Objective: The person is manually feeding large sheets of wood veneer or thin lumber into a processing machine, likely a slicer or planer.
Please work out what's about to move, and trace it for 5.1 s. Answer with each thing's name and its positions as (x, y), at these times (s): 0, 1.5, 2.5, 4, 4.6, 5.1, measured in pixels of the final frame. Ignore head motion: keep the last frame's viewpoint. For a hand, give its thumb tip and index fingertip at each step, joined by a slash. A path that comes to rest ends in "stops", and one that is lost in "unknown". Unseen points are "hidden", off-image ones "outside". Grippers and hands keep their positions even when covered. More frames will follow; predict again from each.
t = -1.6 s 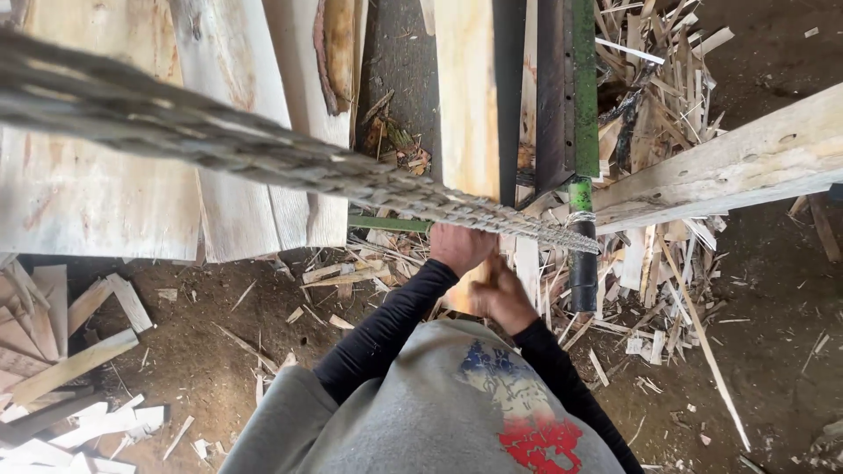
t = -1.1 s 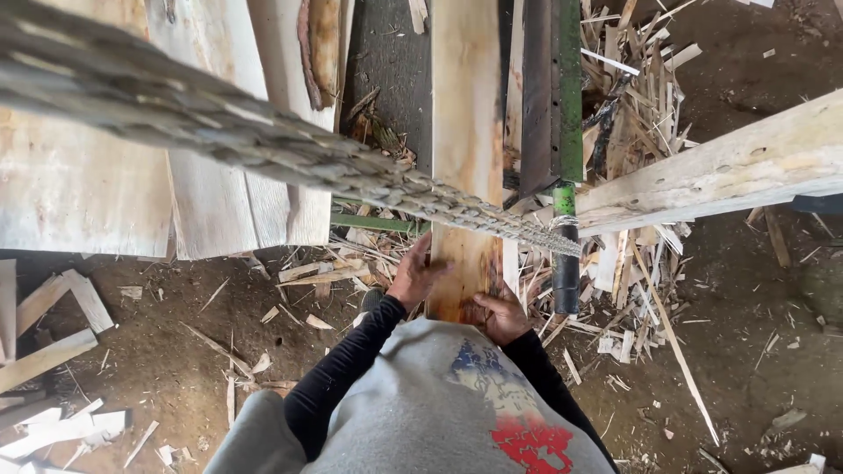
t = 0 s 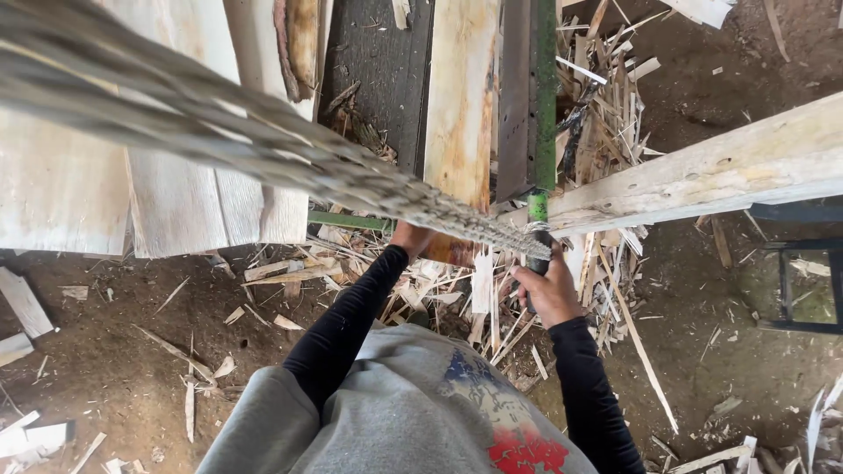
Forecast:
pale veneer sheet with orange stains: (460, 118) (466, 115) (439, 153) (451, 141) (472, 144) (477, 128)
left hand: (443, 223)/(441, 205) (446, 167)/(431, 132) (417, 244)/(412, 227) (426, 269)/(422, 233) (439, 261)/(427, 226) (450, 226)/(450, 206)
right hand: (515, 268)/(535, 234) (524, 250)/(538, 232) (531, 245)/(531, 231) (563, 260)/(532, 250) (530, 264)/(544, 226) (523, 266)/(539, 230)

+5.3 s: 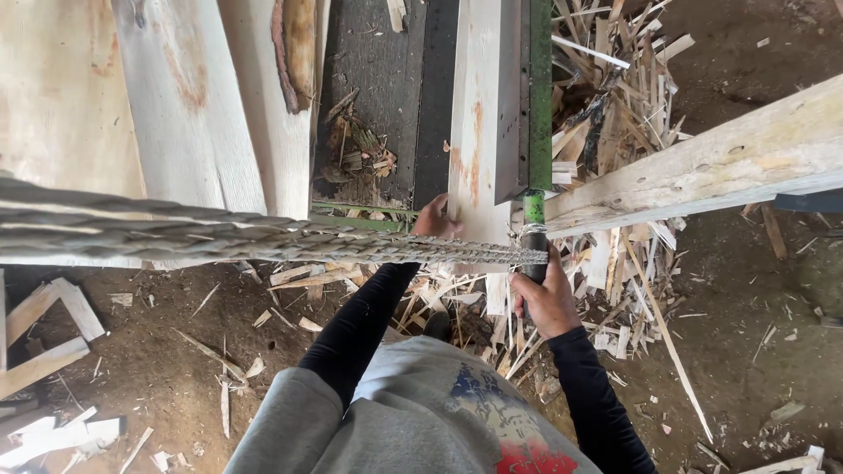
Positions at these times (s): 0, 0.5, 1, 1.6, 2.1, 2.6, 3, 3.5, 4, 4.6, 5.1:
pale veneer sheet with orange stains: (477, 132) (477, 131) (478, 142) (473, 144) (478, 149) (480, 140) (477, 138) (488, 137) (466, 151) (451, 124) (456, 107)
green cutter blade lever with black handle: (537, 150) (538, 151) (532, 150) (531, 149) (528, 155) (534, 157) (532, 158) (551, 145) (513, 176) (524, 158) (528, 153)
left hand: (459, 225)/(453, 195) (461, 222)/(450, 191) (460, 225)/(453, 196) (459, 228)/(447, 200) (465, 228)/(456, 204) (467, 196)/(452, 161) (457, 191)/(463, 149) (461, 189)/(465, 149) (452, 189)/(455, 154) (456, 194)/(438, 164) (471, 214)/(443, 162)
right hand: (513, 278)/(529, 243) (514, 278)/(531, 247) (514, 278)/(530, 247) (511, 281)/(531, 248) (508, 282)/(532, 252) (517, 283)/(535, 256) (509, 280)/(531, 256) (530, 273)/(549, 253) (496, 282)/(515, 259) (521, 267)/(510, 244) (451, 221)/(466, 219)

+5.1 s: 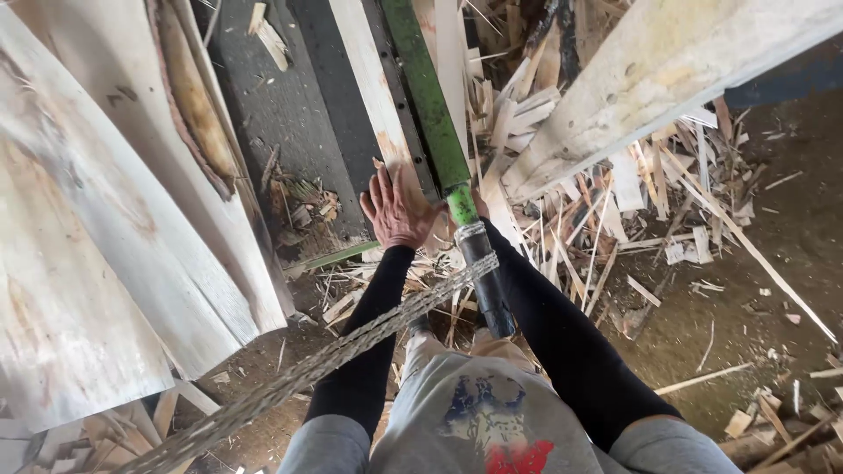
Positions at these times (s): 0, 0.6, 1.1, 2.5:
pale veneer sheet with orange stains: (377, 105) (379, 99) (345, 91) (334, 158)
narrow pale veneer strip: (452, 79) (495, 99) (489, 66) hidden
left hand: (445, 204)/(394, 164) (437, 203)/(387, 162) (397, 197)/(348, 157) (313, 273)/(280, 261)
right hand: (444, 205)/(461, 193) (511, 243)/(540, 218) (474, 174)/(524, 119) (485, 301)/(487, 292)

